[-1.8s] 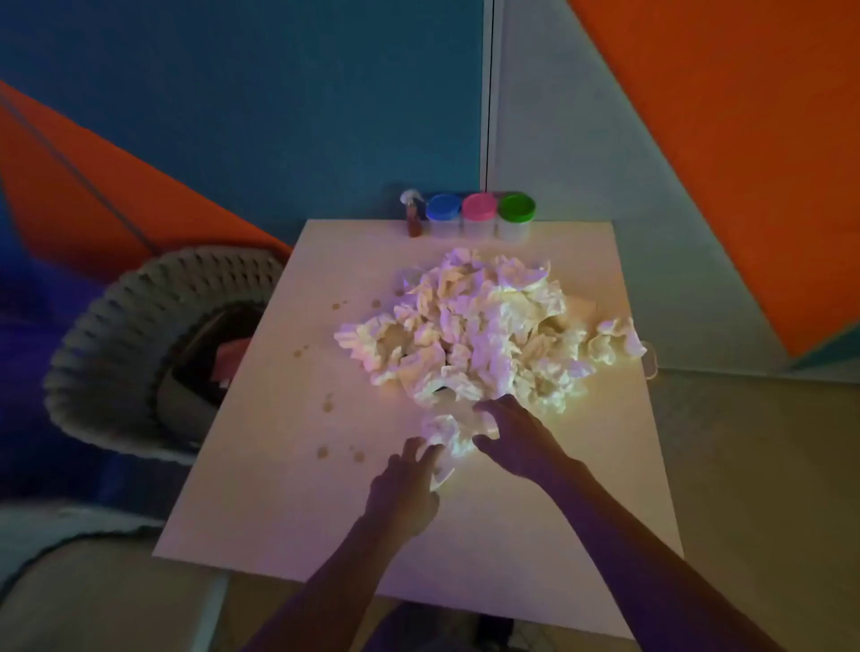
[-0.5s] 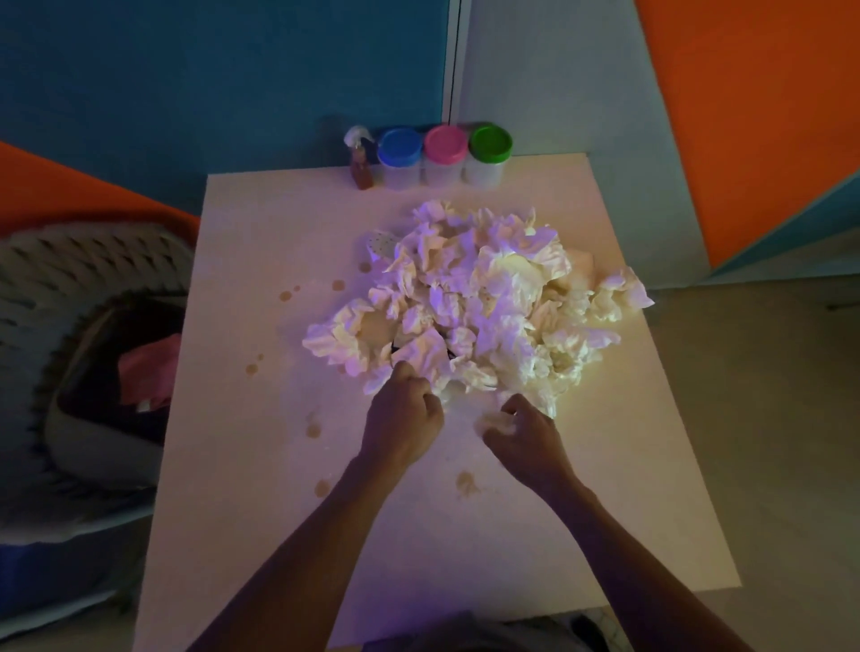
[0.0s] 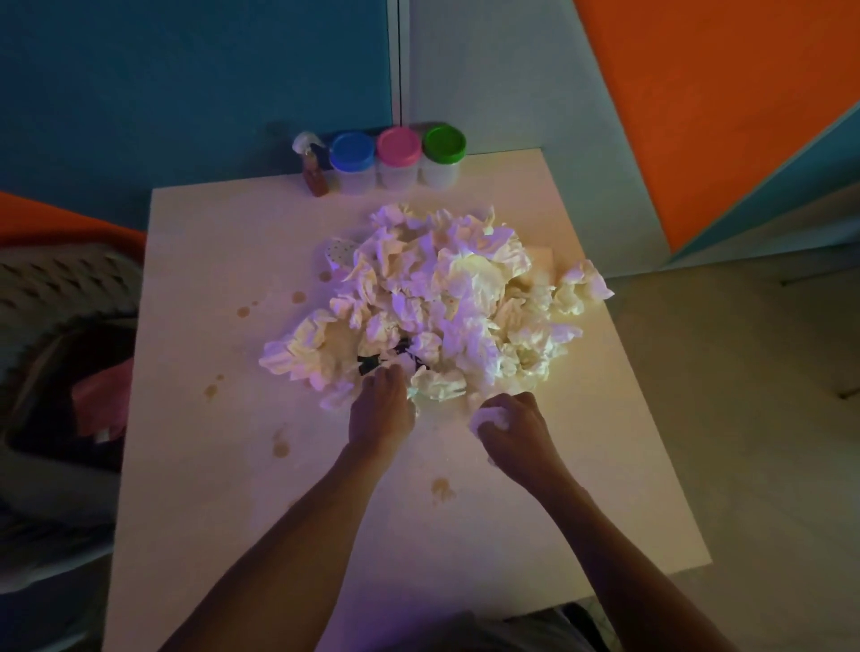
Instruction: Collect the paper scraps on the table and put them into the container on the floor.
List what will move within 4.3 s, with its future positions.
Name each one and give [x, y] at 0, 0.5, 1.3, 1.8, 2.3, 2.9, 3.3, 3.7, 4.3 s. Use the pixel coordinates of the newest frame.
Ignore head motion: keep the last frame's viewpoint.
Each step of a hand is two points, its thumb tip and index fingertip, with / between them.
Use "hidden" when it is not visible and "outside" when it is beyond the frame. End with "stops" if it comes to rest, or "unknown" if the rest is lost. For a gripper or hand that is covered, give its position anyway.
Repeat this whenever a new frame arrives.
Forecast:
crumpled white paper scraps: [398, 370] [397, 421] [366, 392] [363, 421] [317, 377] [335, 390] [367, 401] [425, 429] [461, 456]
crumpled white paper scraps: [489, 418] [448, 399] [442, 397] [414, 358] [409, 362] [450, 403] [492, 428] [510, 416] [542, 406]
left hand: [404, 410]/[395, 388] [400, 430]/[392, 419] [367, 401]/[354, 359] [373, 421]/[355, 414] [314, 397]/[313, 352] [337, 403]/[315, 380] [390, 401]/[359, 401] [443, 422]/[428, 414] [476, 445]/[466, 422]
right hand: [483, 427]/[471, 430] [423, 404]/[445, 393] [451, 417]/[436, 394] [422, 380]/[409, 336] [407, 374]/[407, 345] [439, 419]/[440, 407] [484, 422]/[491, 445] [502, 421]/[505, 381] [536, 406]/[530, 400]

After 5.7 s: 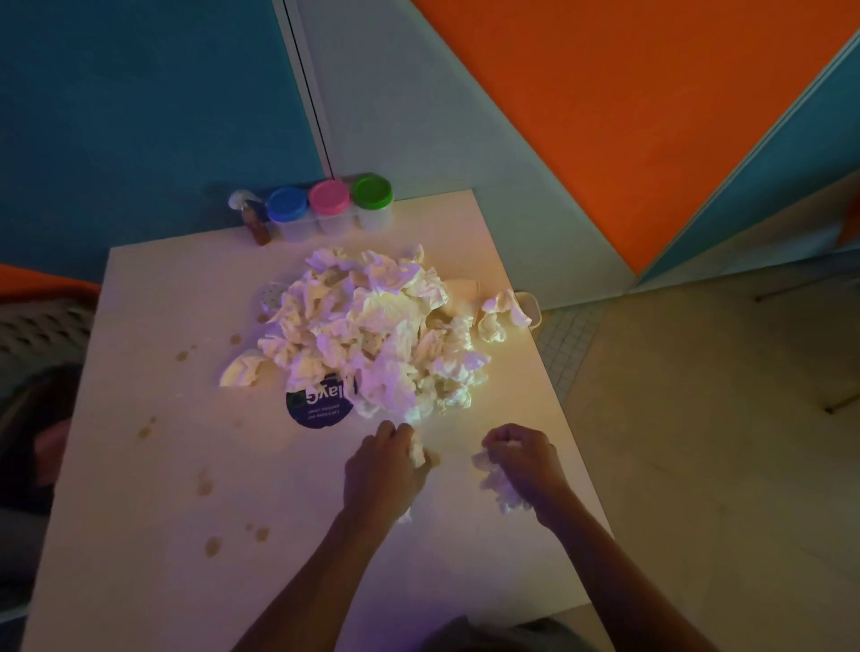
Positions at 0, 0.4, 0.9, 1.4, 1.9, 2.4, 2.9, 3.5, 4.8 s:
crumpled white paper scraps: [415, 457] [415, 460] [473, 445] [624, 445] [650, 387] [622, 327] [614, 285] [604, 268] [498, 314]
crumpled white paper scraps: [501, 477] [490, 490] [564, 485] [686, 482] [707, 416] [677, 342] [659, 291] [631, 277] [514, 319]
left hand: [437, 452]/[409, 443] [437, 458]/[413, 444] [492, 431]/[478, 418] [650, 434]/[624, 424] [666, 375]/[646, 362] [631, 317]/[617, 310] [624, 275]/[609, 273] [613, 258]/[599, 257] [500, 299]/[486, 300]
right hand: [496, 451]/[482, 450] [482, 462]/[470, 470] [547, 442]/[553, 467] [665, 436]/[684, 454] [675, 367]/[691, 389] [662, 303]/[660, 314] [647, 259]/[648, 272] [619, 249]/[621, 258] [514, 300]/[511, 308]

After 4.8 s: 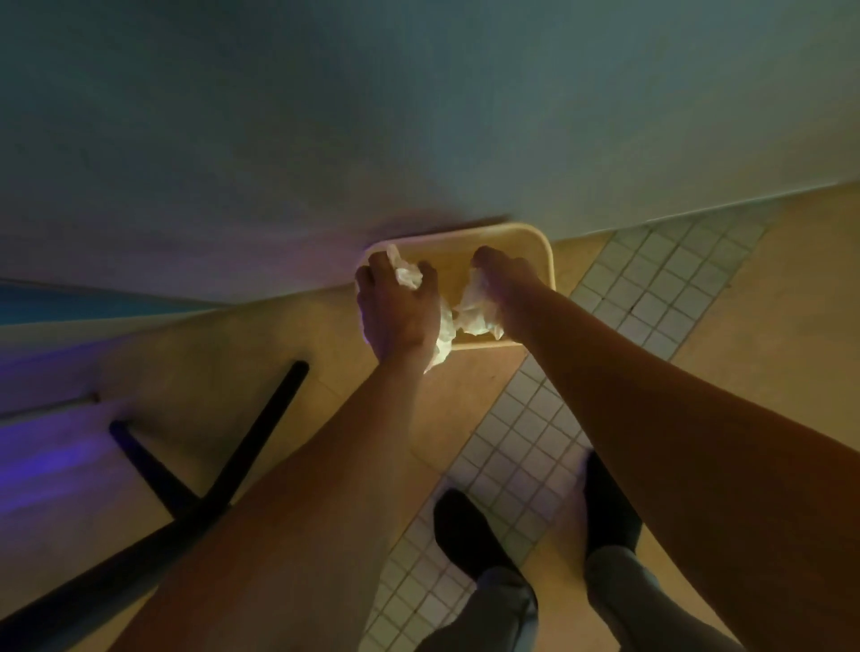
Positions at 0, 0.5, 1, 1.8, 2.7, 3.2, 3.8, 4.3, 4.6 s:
crumpled white paper scraps: [423, 302] [438, 305] [444, 299] [429, 302] stops
left hand: [425, 263]/[391, 258] [440, 266]/[441, 284] [460, 267]/[437, 282] [426, 638]/[267, 380] unknown
right hand: [473, 257]/[469, 275] [475, 253]/[495, 271] [479, 262]/[491, 270] unknown

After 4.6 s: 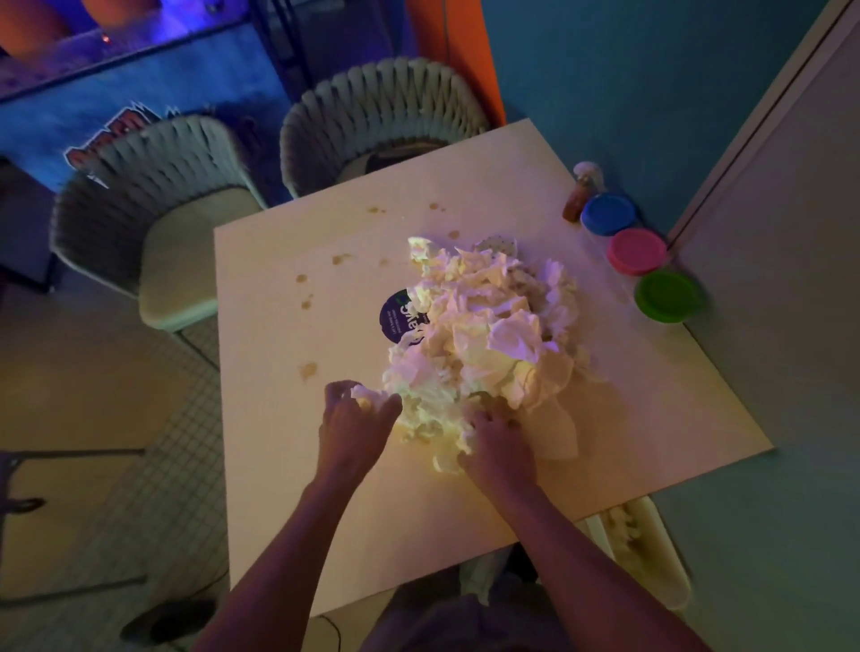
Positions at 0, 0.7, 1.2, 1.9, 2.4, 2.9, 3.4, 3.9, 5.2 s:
wad of white tissue scraps: [367, 398] [405, 351] [384, 376] [436, 412] [367, 391] [383, 393] [425, 396] [408, 416] [466, 442]
large wad of white tissue scraps: [465, 433] [484, 412] [462, 402] [463, 423] [456, 427] [468, 424] [471, 429] [478, 433] [502, 454]
left hand: [394, 399]/[383, 414] [401, 356]/[392, 359] [368, 390]/[365, 379] [415, 426]/[413, 405] [354, 404]/[353, 373] [361, 390]/[357, 375] [406, 397]/[395, 383] [386, 417]/[381, 407] [461, 444]/[463, 431]
right hand: [459, 454]/[473, 421] [477, 414]/[494, 392] [463, 382]/[474, 378] [448, 434]/[460, 402] [458, 435]/[471, 413] [455, 415]/[476, 405] [460, 417]/[469, 425] [472, 399]/[483, 425] [498, 425]/[496, 432]

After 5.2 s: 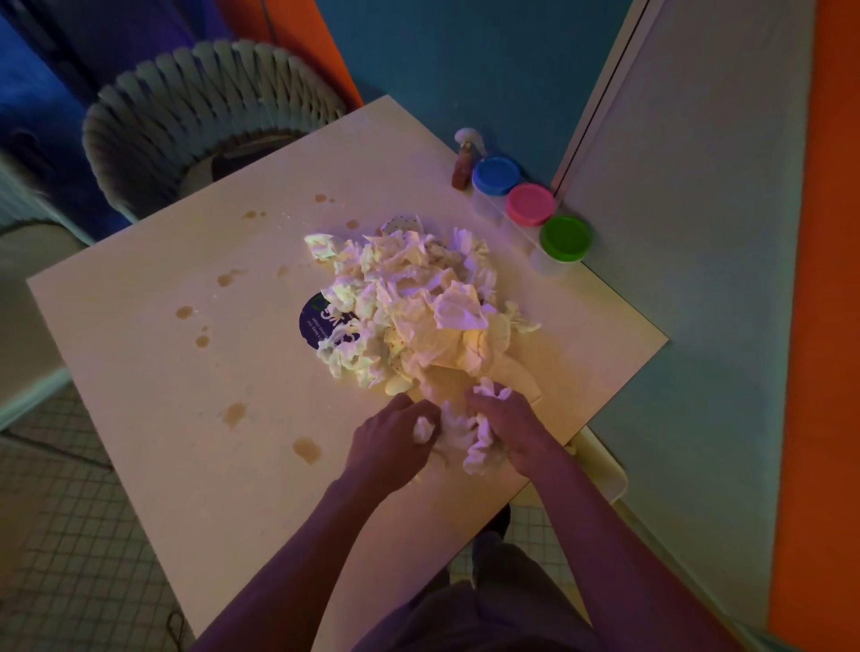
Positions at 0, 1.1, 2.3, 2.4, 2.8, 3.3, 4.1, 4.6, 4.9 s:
wad of white tissue scraps: [423, 429] [394, 435] [424, 421] [424, 420] [405, 411] [402, 378] [413, 361] [374, 358] [340, 370]
large wad of white tissue scraps: [480, 423] [458, 418] [458, 405] [460, 403] [475, 394] [464, 312] [463, 320] [468, 325] [464, 338]
left hand: [439, 428]/[437, 416] [420, 419]/[413, 403] [446, 414]/[429, 403] [449, 417]/[428, 403] [417, 405]/[406, 398] [406, 375]/[417, 346] [419, 365]/[426, 337] [397, 346]/[395, 347] [357, 364]/[358, 362]
right hand: [467, 398]/[467, 404] [449, 378]/[454, 388] [437, 394]/[444, 397] [447, 397]/[452, 393] [466, 385]/[471, 379] [462, 315]/[460, 277] [456, 322]/[464, 299] [454, 321]/[465, 319] [448, 338]/[458, 335]

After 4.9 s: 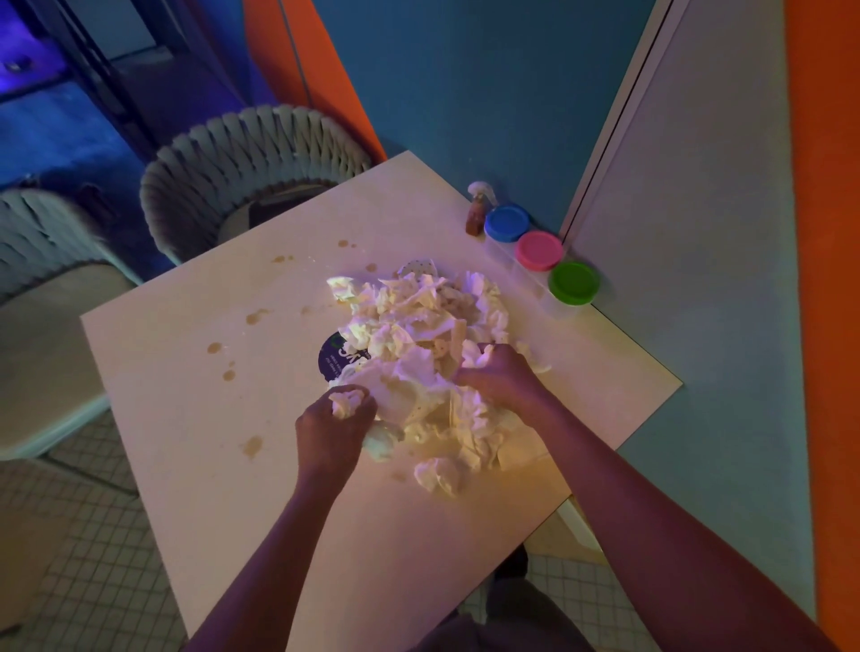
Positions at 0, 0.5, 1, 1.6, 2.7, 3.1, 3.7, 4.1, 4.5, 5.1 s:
wad of white tissue scraps: [352, 407] [352, 467] [417, 506] [439, 494] [562, 561] [660, 626] [682, 595] [628, 542] [620, 498] [601, 500]
large wad of white tissue scraps: [472, 379] [480, 439] [470, 452] [491, 457] [661, 578] outside outside [645, 592] [639, 538] [605, 511]
left hand: [369, 402]/[370, 400] [359, 453]/[349, 428] [427, 502]/[423, 464] [447, 494]/[434, 471] [581, 554]/[568, 534] [678, 606]/[674, 601] [697, 581]/[700, 562] [641, 537]/[636, 519] [629, 496]/[620, 482] [610, 515]/[604, 497]
right hand: [456, 379]/[466, 376] [477, 445]/[474, 413] [462, 457]/[475, 436] [477, 420]/[496, 409] [682, 522]/[656, 547] [769, 643]/outside [724, 635]/[706, 649] [667, 562]/[657, 570] [647, 526]/[651, 527] [598, 521]/[613, 509]

